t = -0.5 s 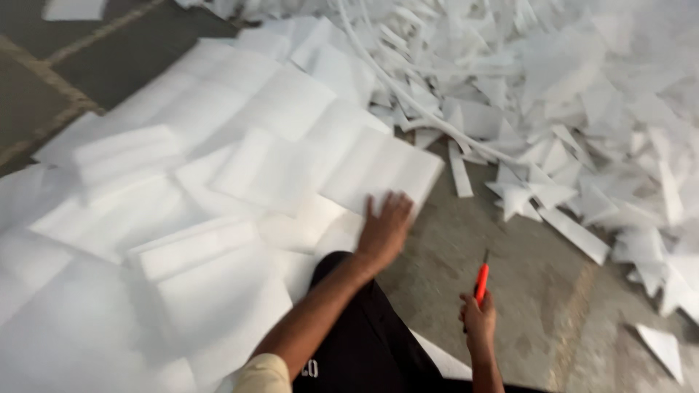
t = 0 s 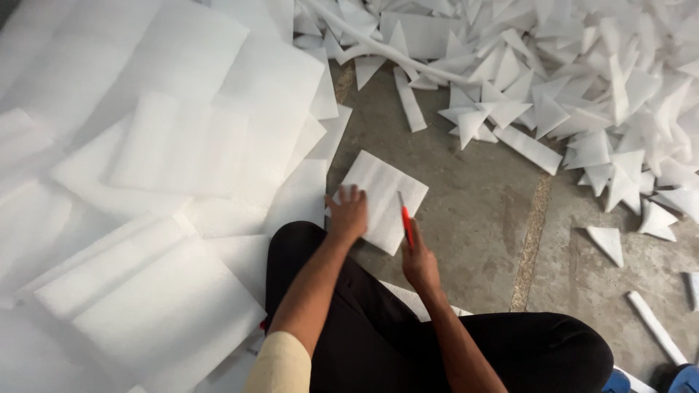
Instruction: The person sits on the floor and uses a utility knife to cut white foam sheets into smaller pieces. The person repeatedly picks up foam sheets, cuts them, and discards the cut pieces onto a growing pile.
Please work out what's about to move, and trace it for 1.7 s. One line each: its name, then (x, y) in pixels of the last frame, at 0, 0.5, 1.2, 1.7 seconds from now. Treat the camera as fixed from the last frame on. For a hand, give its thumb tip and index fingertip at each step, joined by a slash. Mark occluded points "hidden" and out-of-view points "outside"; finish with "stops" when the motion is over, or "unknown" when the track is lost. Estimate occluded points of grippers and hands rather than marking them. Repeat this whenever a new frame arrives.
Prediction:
red utility knife: (406, 223) (373, 166) (400, 280) (392, 218)
right hand: (404, 243)/(416, 218) (375, 189)/(376, 161) (407, 305)/(403, 275) (396, 241)/(399, 213)

